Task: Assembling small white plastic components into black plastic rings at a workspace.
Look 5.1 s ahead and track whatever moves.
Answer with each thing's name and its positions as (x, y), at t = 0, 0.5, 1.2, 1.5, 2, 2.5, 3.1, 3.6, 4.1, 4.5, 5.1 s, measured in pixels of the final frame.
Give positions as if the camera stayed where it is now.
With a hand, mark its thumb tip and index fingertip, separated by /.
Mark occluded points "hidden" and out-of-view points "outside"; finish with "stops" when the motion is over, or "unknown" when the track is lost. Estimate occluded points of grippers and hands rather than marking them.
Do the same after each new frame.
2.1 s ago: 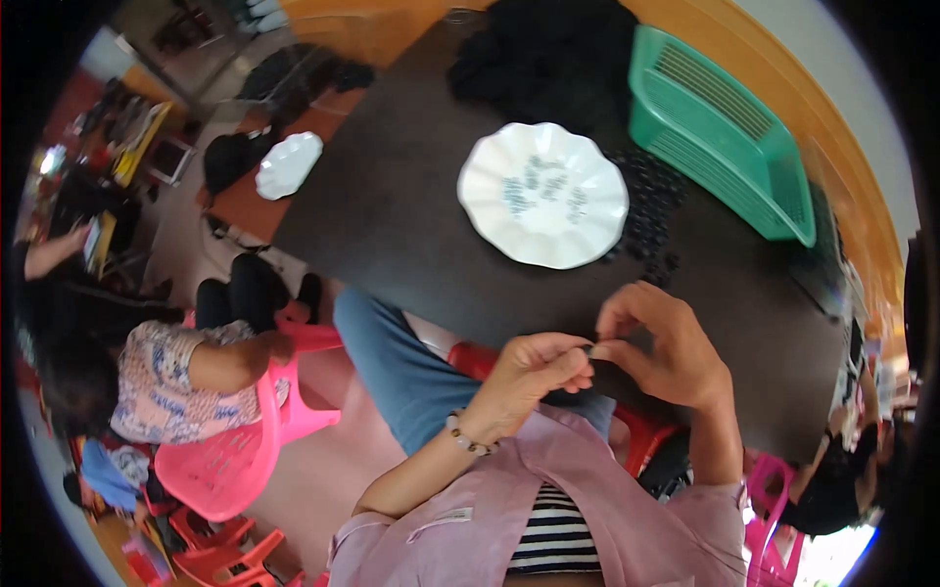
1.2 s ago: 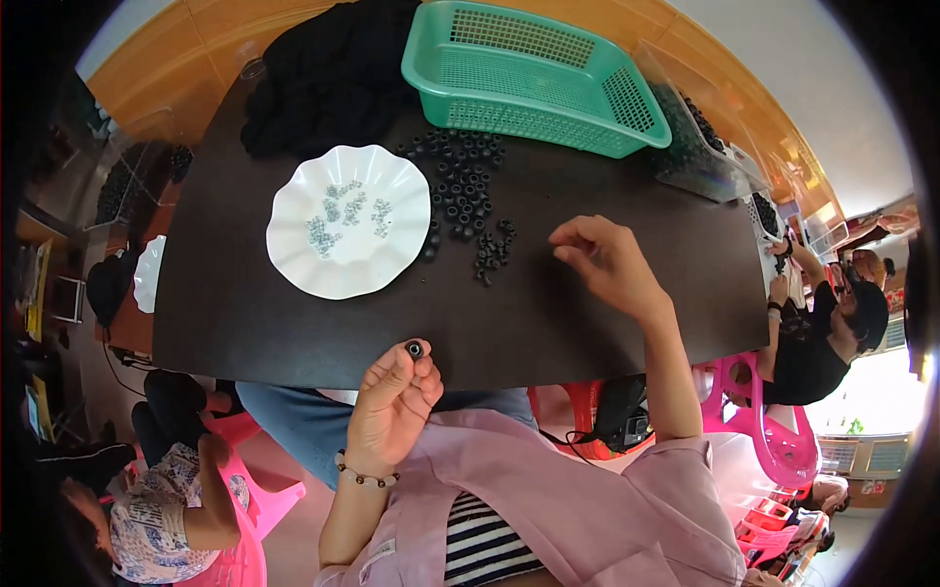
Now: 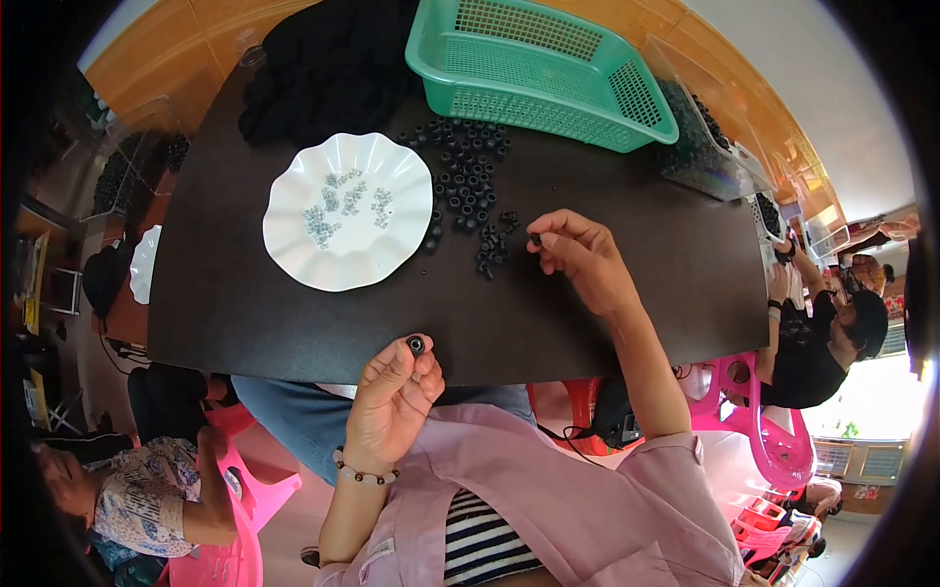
black plastic ring: (416, 345) (418, 345) (456, 342) (454, 345) (456, 352) (446, 361) (440, 368) (430, 368) (431, 365) (433, 371) (444, 361)
small black plastic insert: (535, 241) (535, 246) (491, 319) (470, 340) (464, 350) (456, 357) hidden hidden hidden hidden hidden
left hand: (396, 342)/(422, 345) (397, 341)/(425, 346) (436, 344)/(462, 341) (434, 352)/(458, 344) (436, 358)/(456, 343) (439, 366)/(448, 350) (434, 367)/(444, 352) (412, 364)/(435, 371) (415, 364)/(430, 373) (422, 376)/(431, 378) (433, 362)/(444, 370)
right hand: (543, 237)/(535, 230) (545, 243)/(537, 239) (497, 323)/(493, 306) (481, 349)/(476, 327) (472, 360)/(470, 344) (463, 365)/(462, 350) (449, 378)/(409, 355) (438, 368)/(405, 355) (437, 369)/(410, 354) (438, 380)/(411, 363) (449, 369)/(422, 350)

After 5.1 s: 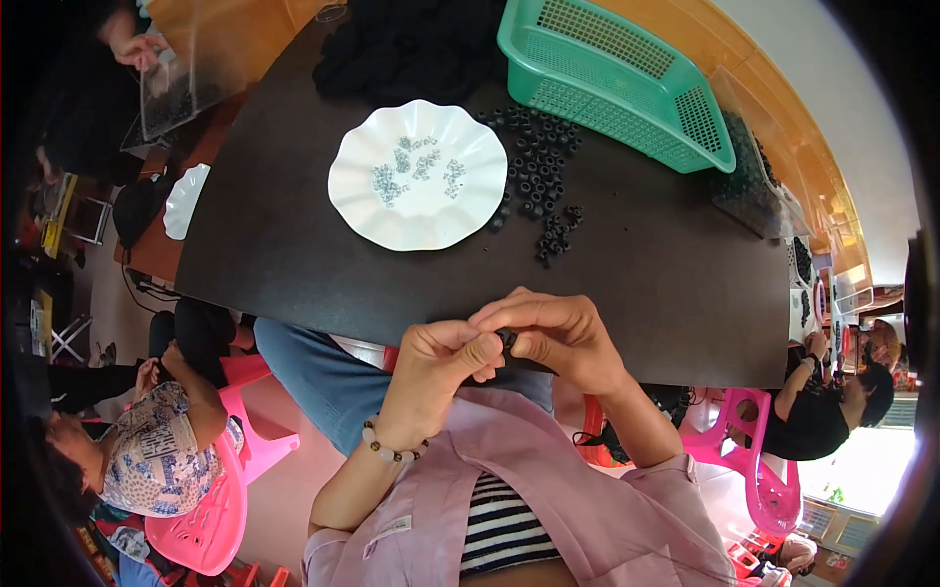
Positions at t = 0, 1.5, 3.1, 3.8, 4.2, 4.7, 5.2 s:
black plastic ring: hidden hidden (519, 243) (497, 359) (452, 332) (445, 325) (434, 314)
left hand: (494, 340)/(501, 350) (477, 313)/(498, 294) (477, 302)/(501, 302) (478, 359)/(499, 351) (439, 333)/(462, 329) (431, 326)/(456, 326) (418, 315)/(446, 314)
right hand: (510, 349)/(486, 327) (773, 169)/(779, 169) (531, 255)/(530, 231) (509, 372)/(497, 350) (485, 260)/(473, 237) (456, 196)/(458, 189) (462, 182)/(457, 177)

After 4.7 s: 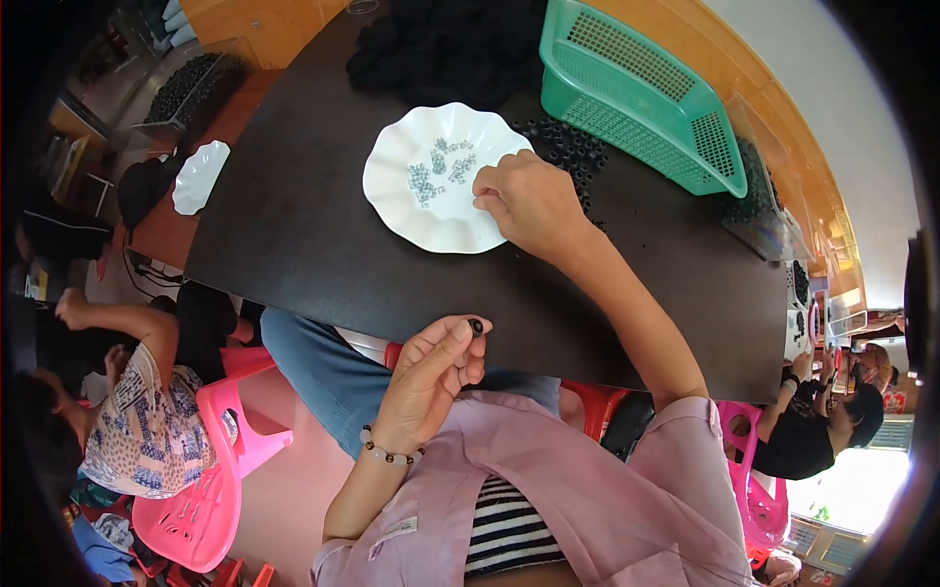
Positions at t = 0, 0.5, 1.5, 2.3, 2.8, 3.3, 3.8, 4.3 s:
black plastic ring: (474, 326) (464, 314) (509, 319) (498, 324) (499, 320) (498, 320) (500, 320) (524, 328)
small whitish component: hidden (476, 179) (511, 313) (498, 324) (499, 320) (498, 320) (500, 319) (527, 328)
small black plastic insert: hidden hidden hidden hidden (582, 259) (607, 259) (594, 286) (569, 314)
left hand: (461, 326)/(484, 328) (449, 314)/(475, 315) (495, 321)/(518, 318) (486, 322)/(506, 326) (483, 316)/(507, 323) (481, 316)/(505, 323) (483, 315)/(509, 321) (506, 328)/(529, 330)
right hand: (486, 200)/(488, 193) (495, 186)/(490, 180) (528, 313)/(524, 308) (576, 293)/(570, 275) (597, 266)/(596, 254) (616, 259)/(607, 252) (603, 288)/(595, 276) (574, 318)/(572, 304)

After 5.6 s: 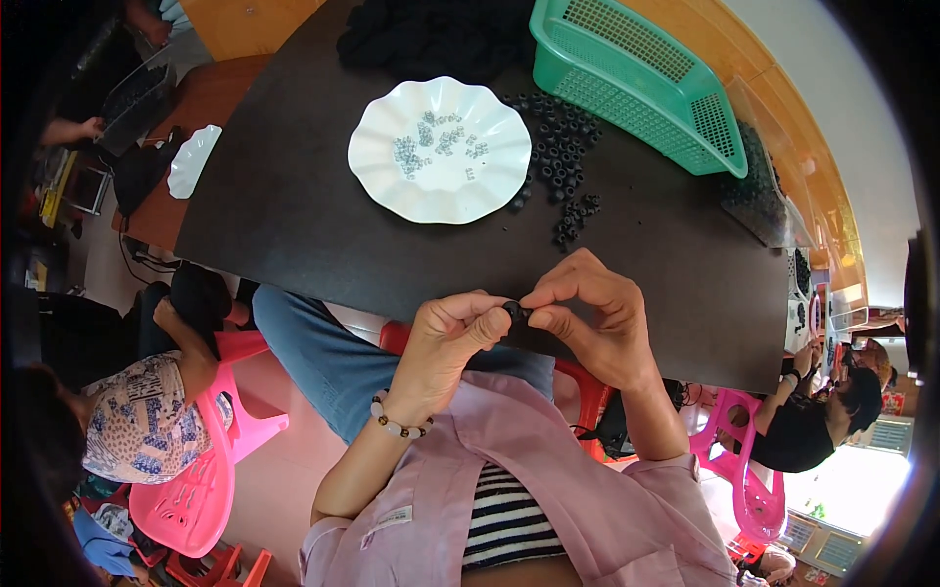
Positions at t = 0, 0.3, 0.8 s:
black plastic ring: (513, 313) (515, 318) (517, 335)
small black plastic insert: (524, 313) (527, 318) (529, 335)
left hand: (501, 313)/(515, 306) (508, 320)/(520, 314) (501, 331)/(513, 339)
right hand: (530, 320)/(532, 305) (531, 328)/(530, 309) (529, 344)/(498, 315)

